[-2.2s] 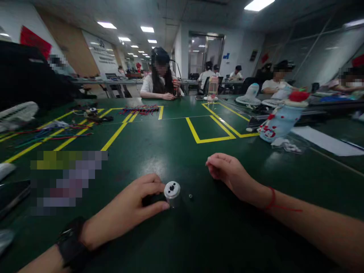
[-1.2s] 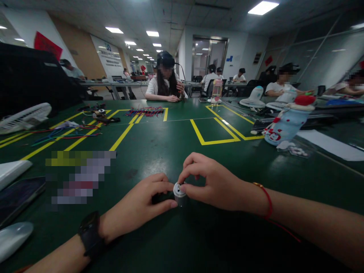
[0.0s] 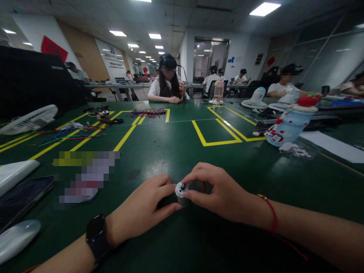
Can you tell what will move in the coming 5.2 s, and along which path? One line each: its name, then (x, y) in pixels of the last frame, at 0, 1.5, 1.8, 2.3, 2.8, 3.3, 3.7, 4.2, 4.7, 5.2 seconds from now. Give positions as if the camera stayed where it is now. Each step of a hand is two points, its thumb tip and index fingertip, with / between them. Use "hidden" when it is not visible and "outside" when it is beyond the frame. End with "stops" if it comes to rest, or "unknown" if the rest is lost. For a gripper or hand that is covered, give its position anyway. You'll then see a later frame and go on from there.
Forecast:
small metal nut: (183, 187) (184, 188) (185, 185) (191, 184) (183, 187) (183, 188) (183, 188) (178, 189) (188, 176) (197, 198)
right hand: (187, 195)/(183, 187) (189, 191)/(182, 183) (191, 187)/(187, 185) (194, 188)/(191, 184) (186, 191)/(181, 182) (209, 171)/(212, 180) (198, 190)/(197, 191) (182, 192)/(180, 191) (191, 179)/(190, 178) (202, 201)/(198, 198)

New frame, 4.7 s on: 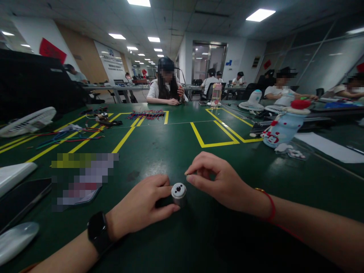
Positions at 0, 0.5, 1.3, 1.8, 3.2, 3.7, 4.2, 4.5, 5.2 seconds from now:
small metal nut: (186, 177) (195, 198) (197, 197) (191, 187) (179, 190) (177, 188) (195, 198) stops
left hand: (177, 205)/(175, 203) (176, 206)/(173, 203) (176, 207)/(173, 203) (176, 206)/(173, 202) (181, 208)/(185, 190) stops
right hand: (190, 179)/(188, 178) (201, 201)/(196, 198) (214, 160)/(208, 168) (195, 190)/(193, 188) (196, 192)/(193, 191) (180, 193)/(177, 189) (199, 201)/(195, 198) (200, 201)/(194, 193) (205, 188)/(200, 184)

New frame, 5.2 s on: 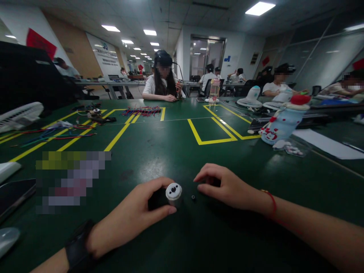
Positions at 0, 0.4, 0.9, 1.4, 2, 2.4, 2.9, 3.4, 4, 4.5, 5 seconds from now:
small metal nut: (193, 197) (177, 184) (174, 189) (174, 189) (174, 189) (178, 177) (192, 198) (193, 198) (191, 199) (172, 188) (174, 189)
right hand: (201, 187)/(196, 182) (182, 188)/(178, 183) (195, 180)/(195, 183) (205, 168)/(205, 177) (191, 187)/(183, 181) (181, 182)/(180, 179) (196, 202)/(192, 200) (206, 167)/(203, 170) (196, 203)/(191, 197) (176, 192)/(171, 189) (206, 173)/(206, 183)

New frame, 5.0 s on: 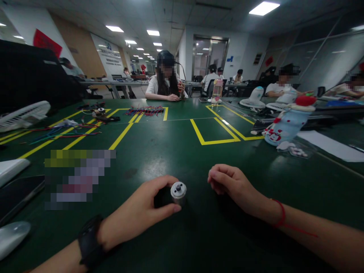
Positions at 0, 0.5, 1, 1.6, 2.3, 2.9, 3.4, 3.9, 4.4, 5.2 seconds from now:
small metal nut: (178, 187) (178, 187) (178, 187) (196, 199) (197, 198) (190, 189) (178, 188) (178, 188) (178, 188) (192, 189)
right hand: (210, 173)/(209, 183) (211, 167)/(208, 179) (187, 192)/(180, 180) (200, 202)/(196, 199) (210, 167)/(208, 172) (195, 195)/(191, 190) (185, 188)/(181, 178) (209, 174)/(212, 184) (208, 176)/(212, 187) (196, 192)/(192, 191)

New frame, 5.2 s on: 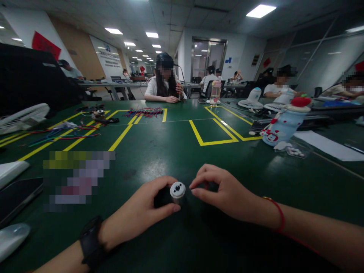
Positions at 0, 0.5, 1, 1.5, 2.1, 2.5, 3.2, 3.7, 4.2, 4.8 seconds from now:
small metal nut: (191, 190) (194, 198) (195, 197) (195, 197) (175, 189) (177, 188) (177, 188) (177, 187) (195, 194) (196, 198)
right hand: (195, 192)/(191, 191) (197, 201)/(193, 199) (212, 164)/(211, 166) (198, 204)/(194, 198) (179, 191)/(174, 186) (207, 174)/(206, 180) (204, 177)/(204, 185) (183, 191)/(176, 185) (199, 197)/(194, 196) (204, 175)/(200, 176)

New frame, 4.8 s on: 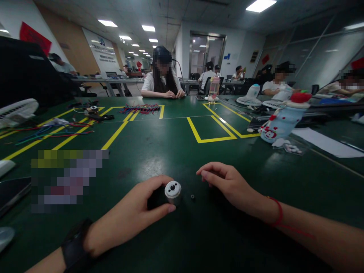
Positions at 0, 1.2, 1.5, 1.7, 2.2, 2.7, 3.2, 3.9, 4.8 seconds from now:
small metal nut: (193, 197) (174, 181) (173, 187) (173, 187) (173, 187) (173, 187) (176, 176) (193, 196) (193, 196)
right hand: (202, 174)/(197, 174) (179, 185)/(174, 181) (181, 188)/(175, 182) (198, 176)/(195, 177) (210, 161)/(209, 168) (201, 178)/(197, 182) (180, 178)/(178, 177) (197, 192)/(194, 187) (198, 200)/(193, 191)

